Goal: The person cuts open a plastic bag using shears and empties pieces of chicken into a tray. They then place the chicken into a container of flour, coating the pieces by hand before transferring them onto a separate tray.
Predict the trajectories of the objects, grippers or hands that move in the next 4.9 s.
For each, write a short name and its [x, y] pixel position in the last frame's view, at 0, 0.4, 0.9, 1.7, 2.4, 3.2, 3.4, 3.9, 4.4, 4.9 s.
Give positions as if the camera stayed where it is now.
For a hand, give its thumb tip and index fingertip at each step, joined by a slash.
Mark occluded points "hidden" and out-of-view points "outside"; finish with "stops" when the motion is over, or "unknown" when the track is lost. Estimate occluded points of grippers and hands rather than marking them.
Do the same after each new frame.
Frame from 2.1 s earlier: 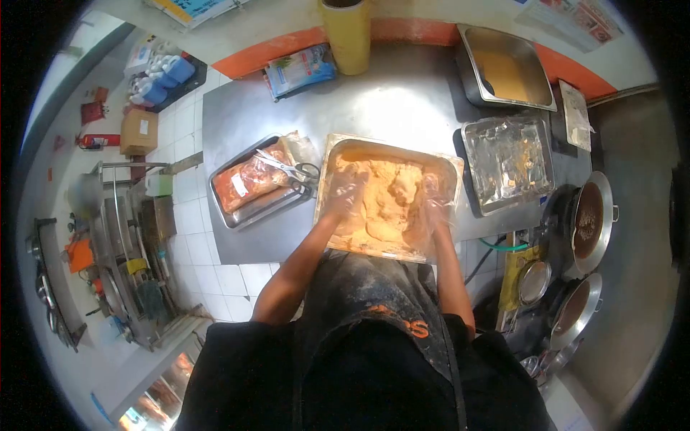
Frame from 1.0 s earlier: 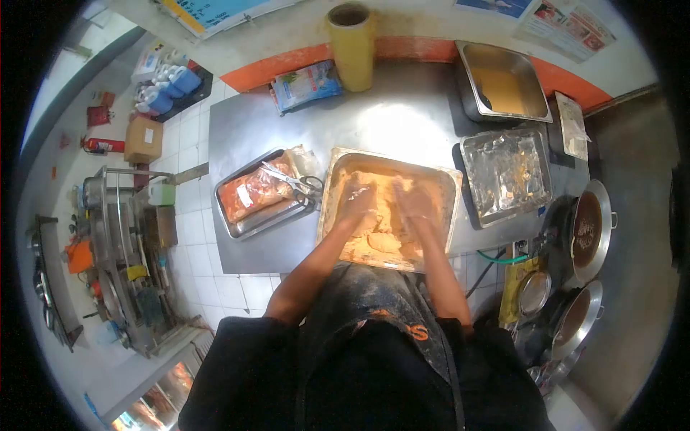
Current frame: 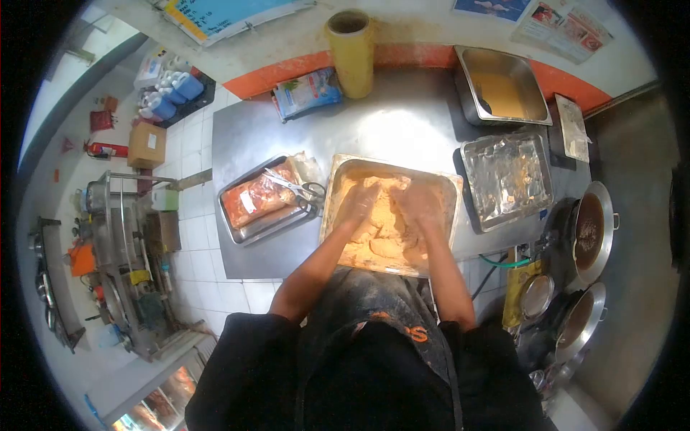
left hand: [379, 191]/[368, 180] [366, 189]/[361, 179] [378, 190]/[367, 176] [363, 186]/[358, 181] [371, 185]/[359, 179] [364, 176]/[361, 180] [373, 187]/[370, 189] [381, 187]/[378, 183] [366, 185]/[364, 178] [367, 175]/[368, 177]
right hand: [396, 188]/[411, 188] [399, 191]/[417, 191] [390, 190]/[405, 189] [400, 185]/[410, 191] [397, 181]/[406, 195] [390, 171]/[397, 184] [379, 186]/[394, 192] [383, 188]/[393, 192] [387, 186]/[393, 189] [392, 183]/[405, 190]

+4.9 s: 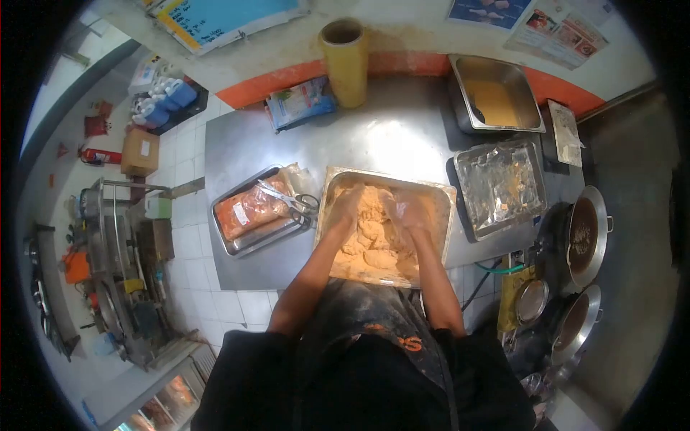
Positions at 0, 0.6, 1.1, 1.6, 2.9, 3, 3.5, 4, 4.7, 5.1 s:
breaded chicken piece: [373, 224] [375, 228] [398, 213] [424, 203] [462, 209] [482, 201] [490, 191] stops
left hand: [361, 187]/[361, 189] [374, 209]/[364, 203] [361, 210]/[355, 197] [370, 225]/[364, 207] [402, 226]/[401, 213] [422, 232]/[426, 221] [458, 236]/[460, 223] [385, 223]/[367, 214] [388, 215]/[372, 207] [378, 227]/[369, 217]
right hand: [385, 195]/[399, 201] [391, 208]/[404, 202] [398, 216]/[412, 198] [427, 205]/[429, 198] [482, 205]/[478, 201] [513, 199]/[503, 197] [502, 196]/[509, 184] [421, 228]/[437, 214] [399, 217]/[424, 196] [420, 221]/[423, 220]

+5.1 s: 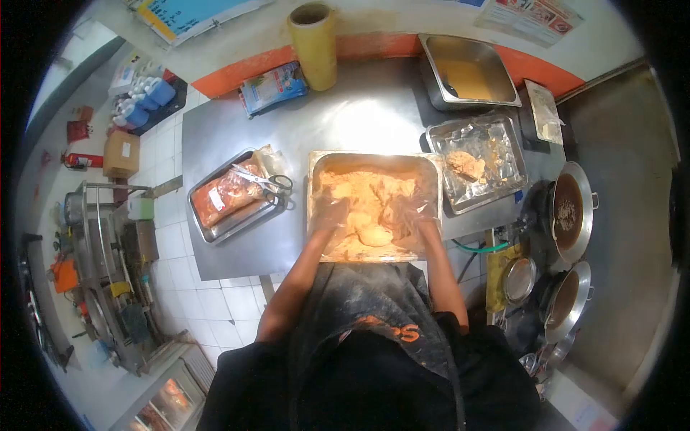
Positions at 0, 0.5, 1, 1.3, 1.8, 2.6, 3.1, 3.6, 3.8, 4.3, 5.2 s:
left hand: [352, 202]/[343, 194] [348, 197]/[338, 193] [355, 212]/[340, 192] [372, 217]/[367, 219] [365, 199]/[344, 181] [362, 216]/[353, 210] [360, 210]/[354, 211] [362, 210]/[352, 212] [368, 216]/[355, 225] [365, 210]/[357, 214] [366, 208]/[360, 212]
right hand: [395, 196]/[399, 196] [397, 210]/[406, 200] [392, 216]/[406, 224] [374, 220]/[371, 219] [368, 227]/[383, 232] [382, 227]/[384, 232] [370, 221]/[379, 226] [377, 233]/[386, 227] [371, 228]/[384, 230] [371, 221]/[377, 233] [382, 225]/[386, 227]

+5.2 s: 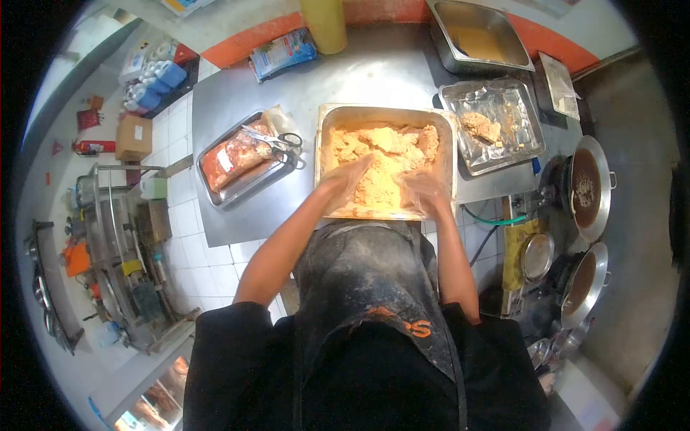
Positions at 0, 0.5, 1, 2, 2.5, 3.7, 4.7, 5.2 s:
breaded chicken piece: [377, 187] [370, 192] [378, 183] [379, 169] [383, 171] [475, 137] [481, 147] [481, 147]
breaded chicken piece: [346, 145] [346, 145] [346, 145] [346, 145] [346, 145] hidden [384, 193] [382, 191]
left hand: [375, 155]/[370, 163] [372, 157]/[366, 159] [373, 161]/[364, 161] [370, 174]/[363, 151] [374, 180]/[371, 148] [410, 118]/[405, 106] [387, 174]/[374, 177] [371, 177]/[366, 166]
right hand: [394, 179]/[398, 183] [389, 181]/[394, 184] [396, 170]/[398, 181] [395, 181]/[406, 180] [405, 176]/[411, 167] [474, 134]/[475, 130] [390, 182]/[411, 180] [400, 182]/[407, 178]

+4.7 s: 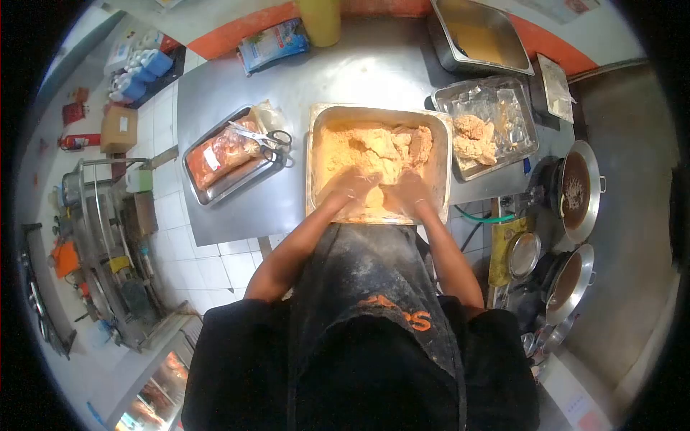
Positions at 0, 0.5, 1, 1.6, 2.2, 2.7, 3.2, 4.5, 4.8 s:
left hand: [378, 176]/[364, 177] [362, 177]/[357, 165] [363, 174]/[353, 169] [367, 169]/[358, 156] [373, 166]/[359, 164] [370, 173]/[370, 173] [377, 164]/[373, 163] [377, 157]/[372, 163] [369, 166]/[361, 161]
right hand: [382, 184]/[402, 181] [391, 183]/[398, 178] [396, 177]/[412, 173] [395, 183]/[408, 182] [397, 182]/[402, 183] [380, 182]/[391, 182] [379, 165]/[388, 176] [383, 173]/[379, 181] [369, 176]/[388, 178]

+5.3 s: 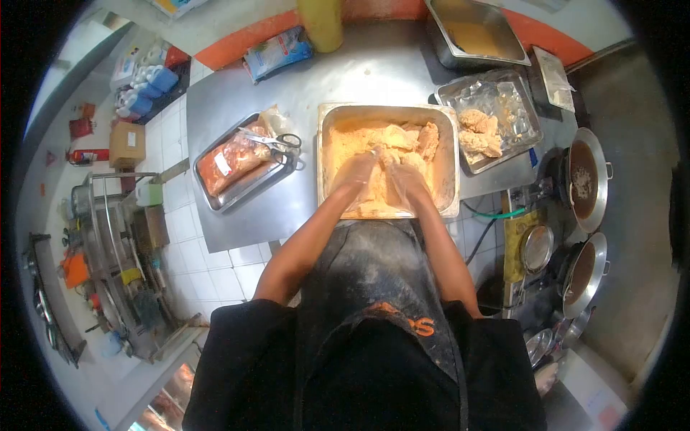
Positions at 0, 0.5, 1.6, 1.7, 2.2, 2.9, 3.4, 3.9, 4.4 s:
left hand: [375, 148]/[372, 156] [367, 144]/[368, 155] [383, 150]/[379, 162] [368, 146]/[376, 161] [379, 156]/[370, 164] [369, 152]/[358, 155] [373, 152]/[373, 158] [372, 150]/[365, 160] [368, 148]/[363, 153]
right hand: [393, 158]/[392, 163] [396, 160]/[398, 176] [392, 155]/[395, 171] [405, 152]/[410, 172] [384, 160]/[395, 168] [394, 166]/[399, 170] [382, 160]/[392, 165] [402, 158]/[395, 162] [396, 162]/[407, 175]

